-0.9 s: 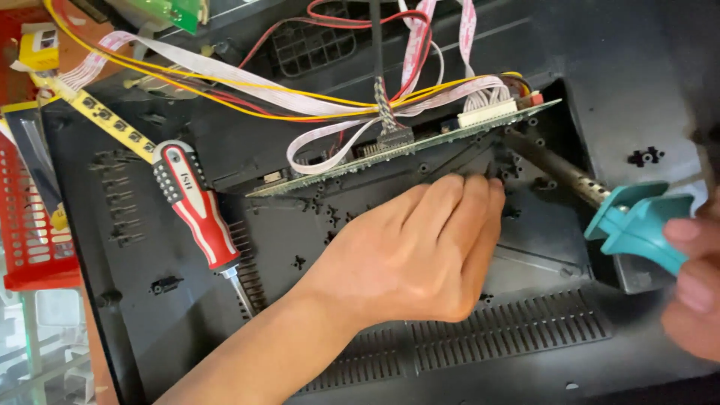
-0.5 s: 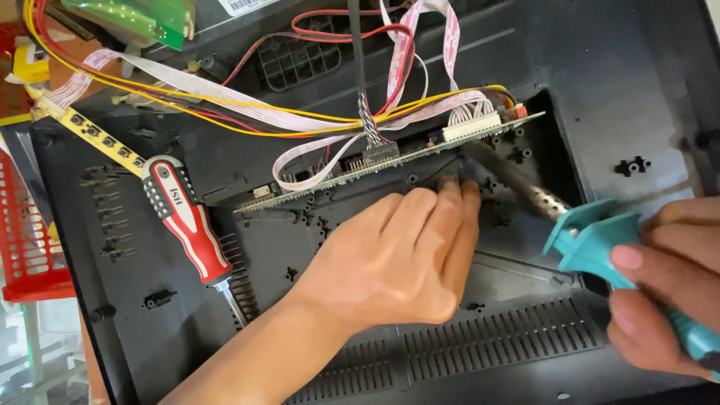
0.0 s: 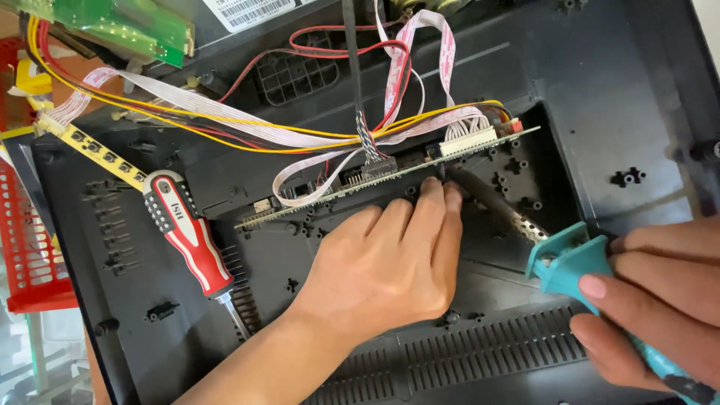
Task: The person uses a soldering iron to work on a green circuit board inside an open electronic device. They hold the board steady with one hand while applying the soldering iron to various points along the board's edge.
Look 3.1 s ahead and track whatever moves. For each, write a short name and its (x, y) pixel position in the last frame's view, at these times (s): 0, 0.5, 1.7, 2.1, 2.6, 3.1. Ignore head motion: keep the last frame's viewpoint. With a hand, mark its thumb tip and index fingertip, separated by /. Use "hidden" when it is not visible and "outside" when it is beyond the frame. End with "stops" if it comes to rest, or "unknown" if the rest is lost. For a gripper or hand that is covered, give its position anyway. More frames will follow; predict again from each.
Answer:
teal-handled soldering iron: (570, 262) (571, 263) (580, 265) (577, 265) (574, 263) (587, 266)
left hand: (454, 202)/(446, 201) (446, 195)/(438, 203) (453, 199)/(453, 193) (456, 200)/(453, 190) (459, 197)/(457, 190) (459, 197)/(460, 191)
right hand: (593, 345)/(590, 280) (590, 347)/(591, 280) (611, 339)/(608, 277) (600, 343)/(600, 277) (599, 348)/(598, 281) (607, 336)/(607, 273)

